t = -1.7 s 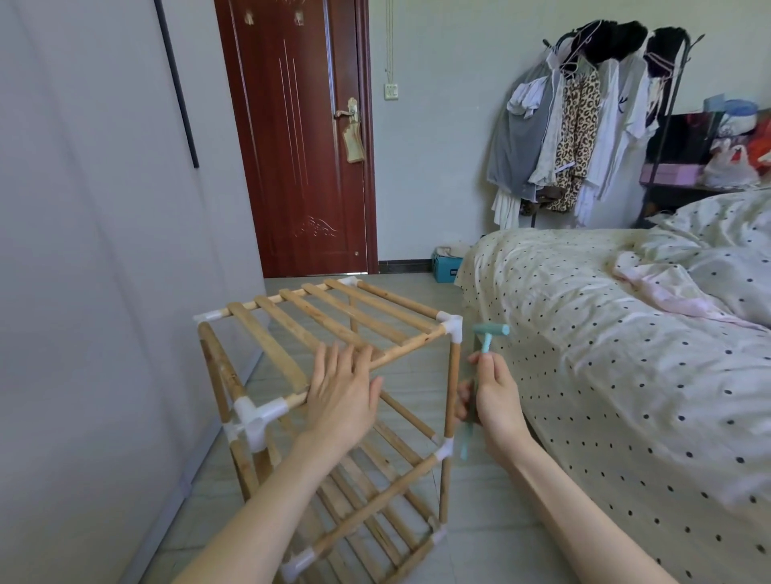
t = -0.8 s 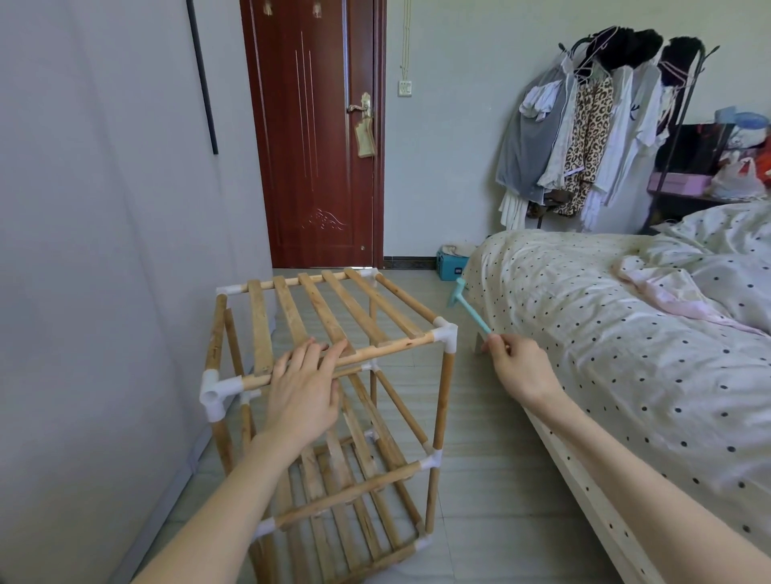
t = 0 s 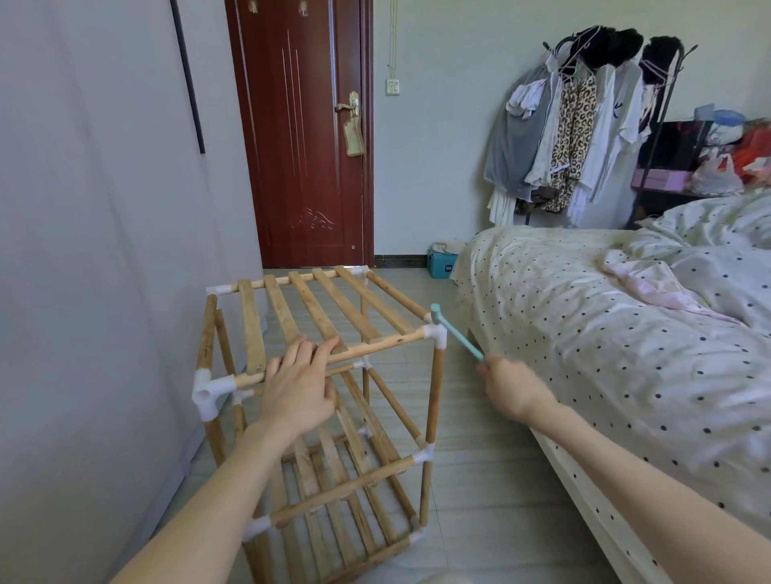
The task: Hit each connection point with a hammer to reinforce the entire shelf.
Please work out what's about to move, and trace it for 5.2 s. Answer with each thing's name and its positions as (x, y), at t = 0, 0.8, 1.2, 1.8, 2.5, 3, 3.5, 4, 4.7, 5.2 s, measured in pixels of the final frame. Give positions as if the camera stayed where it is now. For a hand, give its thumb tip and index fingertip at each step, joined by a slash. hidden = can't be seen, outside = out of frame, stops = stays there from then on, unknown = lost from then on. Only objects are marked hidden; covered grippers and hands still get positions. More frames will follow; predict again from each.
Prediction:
wooden slatted shelf: (328, 412) (331, 414) (336, 415) (329, 407) (328, 392) (329, 398) (328, 399) (328, 402) (335, 388) (332, 389)
small teal hammer: (457, 335) (544, 271) (447, 303) (375, 305) (544, 194) (473, 309) (447, 347) (471, 309) (448, 304) (476, 322)
left hand: (335, 374)/(336, 325) (333, 378)/(337, 328) (280, 348)/(284, 322) (293, 384)/(306, 357) (363, 351)/(365, 319) (361, 352)/(366, 324) (359, 357)/(364, 329) (332, 346)/(340, 363) (357, 336)/(361, 319) (359, 335)/(362, 319)
right hand: (486, 356)/(488, 364) (519, 322)/(519, 325) (450, 340)/(448, 359) (389, 331)/(394, 311) (528, 254)/(511, 278) (499, 331)/(501, 366) (476, 356)/(481, 382) (477, 339)/(476, 368) (464, 313)/(454, 317) (474, 333)/(464, 339)

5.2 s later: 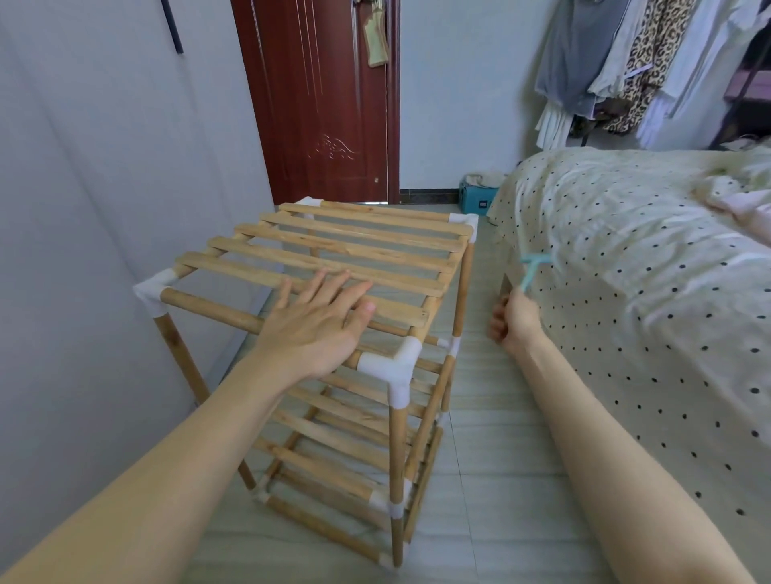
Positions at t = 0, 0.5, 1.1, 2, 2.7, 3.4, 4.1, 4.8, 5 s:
wooden slatted shelf: (331, 367) (333, 349) (342, 349) (332, 339) (328, 341) (336, 343) (339, 351) (329, 358) (327, 357)
small teal hammer: (529, 276) (518, 323) (498, 329) (533, 432) (519, 447) (525, 443) (488, 485) (468, 376) (449, 384)
left hand: (367, 297)/(373, 272) (385, 264)/(380, 252) (412, 268)/(403, 242) (378, 410)/(375, 375) (358, 437)/(354, 409) (357, 438)/(353, 407) (374, 438)/(368, 402) (387, 414)/(385, 390) (385, 412)/(385, 390)
right hand: (524, 291)/(511, 299) (507, 348)/(499, 371) (527, 346)/(526, 376) (527, 452)/(509, 461) (502, 469)/(491, 482) (500, 470)/(490, 482) (506, 510)/(492, 531) (458, 402)/(442, 405) (456, 407)/(440, 406)

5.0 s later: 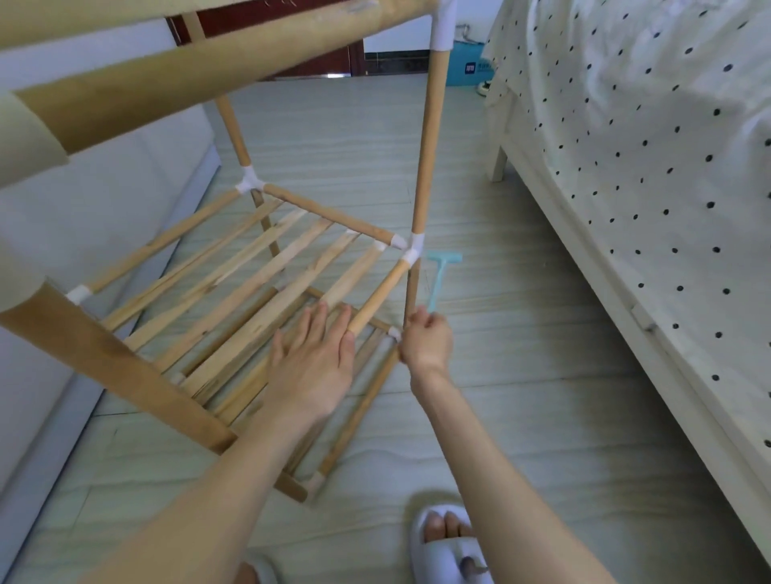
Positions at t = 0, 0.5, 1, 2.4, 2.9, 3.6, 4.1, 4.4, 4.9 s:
wooden slatted shelf: (247, 253) (247, 254) (189, 261) (304, 237) (310, 233) (308, 237) (313, 244) (297, 254) (292, 269)
small teal hammer: (437, 283) (449, 300) (413, 377) (647, 402) (528, 363) (519, 401) (528, 370) (526, 350) (513, 310)
left hand: (346, 328)/(345, 297) (346, 326)/(343, 296) (314, 447)/(345, 408) (358, 384)/(382, 312) (357, 385)/(385, 311) (356, 370)/(385, 311) (314, 350)/(305, 346) (385, 357)/(357, 334) (375, 348)/(361, 311)
right hand: (446, 313)/(424, 314) (427, 325)/(407, 334) (399, 392)/(382, 414) (549, 412)/(548, 411) (502, 401)/(489, 406) (503, 436)/(503, 452) (515, 411)/(483, 413) (504, 387)/(492, 396) (472, 331)/(459, 333)

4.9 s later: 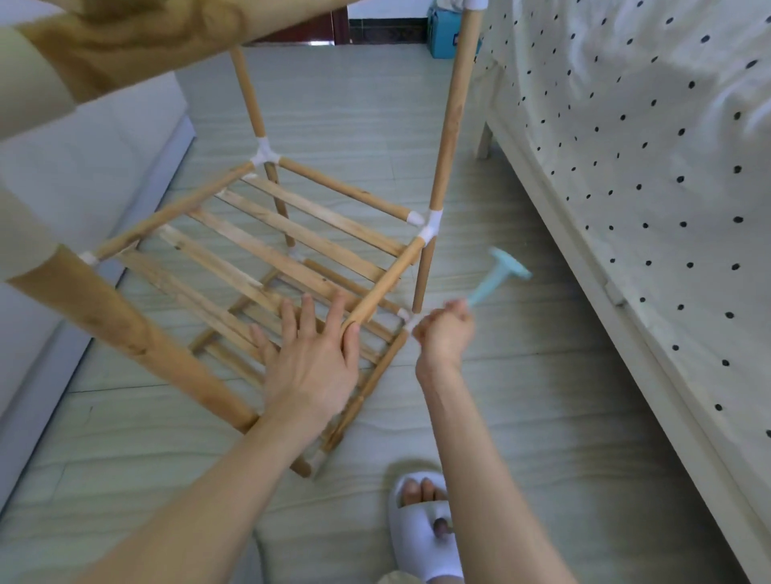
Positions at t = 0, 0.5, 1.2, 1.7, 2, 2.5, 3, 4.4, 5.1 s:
wooden slatted shelf: (265, 241) (262, 242) (256, 242) (218, 222) (219, 211) (282, 210) (290, 214) (286, 212) (277, 217)
small teal hammer: (489, 284) (519, 290) (435, 319) (333, 304) (362, 222) (521, 313) (505, 348) (443, 346) (415, 337)
left hand: (350, 321)/(337, 285) (350, 321)/(336, 286) (354, 359)/(356, 304) (230, 454)/(260, 469) (221, 382)/(242, 329) (320, 371)/(338, 312) (318, 371)/(335, 312) (321, 369)/(336, 313) (265, 371)/(298, 344)
right hand: (449, 306)/(436, 307) (472, 304)/(460, 297) (422, 340)/(403, 357) (330, 338)/(304, 353) (374, 295)/(355, 301) (544, 346)/(520, 352) (511, 386)/(503, 400) (477, 379)/(471, 389) (444, 379)/(449, 414)

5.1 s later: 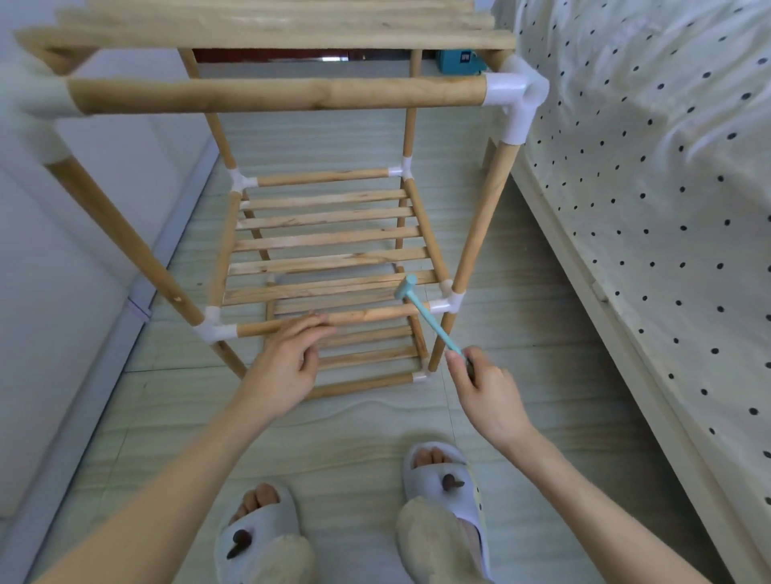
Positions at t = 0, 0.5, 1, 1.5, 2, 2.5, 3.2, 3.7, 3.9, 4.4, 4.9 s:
wooden slatted shelf: (323, 223) (328, 220) (337, 209) (336, 214) (312, 229) (309, 232) (310, 231) (309, 230) (309, 230) (302, 231) (306, 237)
small teal hammer: (430, 318) (340, 323) (463, 284) (488, 326) (479, 327) (475, 328) (521, 322) (540, 331) (545, 328) (493, 321) (462, 290)
left hand: (311, 344)/(336, 323) (206, 333)/(213, 292) (343, 321)/(355, 283) (370, 305)/(363, 271) (372, 314)/(371, 285) (371, 312)/(372, 282) (371, 312)/(372, 283) (372, 311)/(371, 280) (371, 310)/(371, 280) (401, 294)/(392, 265) (372, 292)/(366, 271)
right hand: (453, 351)/(457, 377) (367, 344)/(375, 344) (467, 317)/(452, 331) (496, 358)/(477, 369) (503, 355)/(497, 370) (491, 350)/(483, 363) (512, 356)/(505, 367) (509, 357)/(504, 368) (509, 356)/(503, 366) (485, 350)/(476, 364) (463, 311)/(451, 312)

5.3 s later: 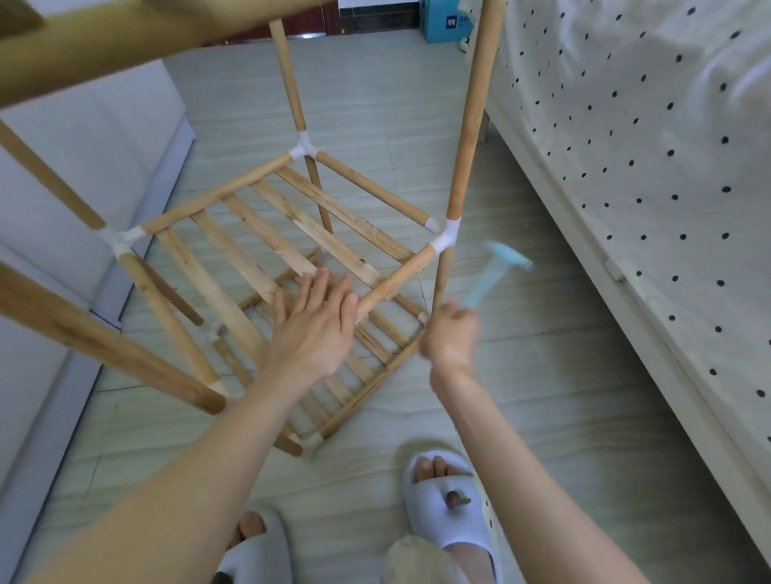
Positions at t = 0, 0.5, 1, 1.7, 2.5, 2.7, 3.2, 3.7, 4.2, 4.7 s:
wooden slatted shelf: (271, 235) (271, 235) (258, 217) (282, 258) (280, 267) (278, 267) (278, 266) (294, 250) (311, 237) (315, 247)
small teal hammer: (487, 281) (467, 298) (474, 345) (487, 338) (437, 357) (422, 365) (418, 330) (419, 346) (467, 372) (458, 368)
left hand: (350, 292)/(346, 268) (364, 317)/(361, 287) (281, 332)/(292, 274) (312, 417)/(302, 384) (312, 414)/(303, 382) (312, 414)/(302, 382) (221, 434)/(209, 415) (320, 381)/(307, 393) (327, 376)/(326, 342) (322, 384)/(334, 351)
right hand: (459, 301)/(444, 308) (457, 335)/(443, 342) (472, 380)/(457, 384) (455, 364)/(447, 364) (451, 376)/(443, 381) (427, 398)/(419, 403) (400, 348)/(399, 345) (410, 366)/(403, 364) (476, 399)/(462, 400) (473, 389)/(458, 394)

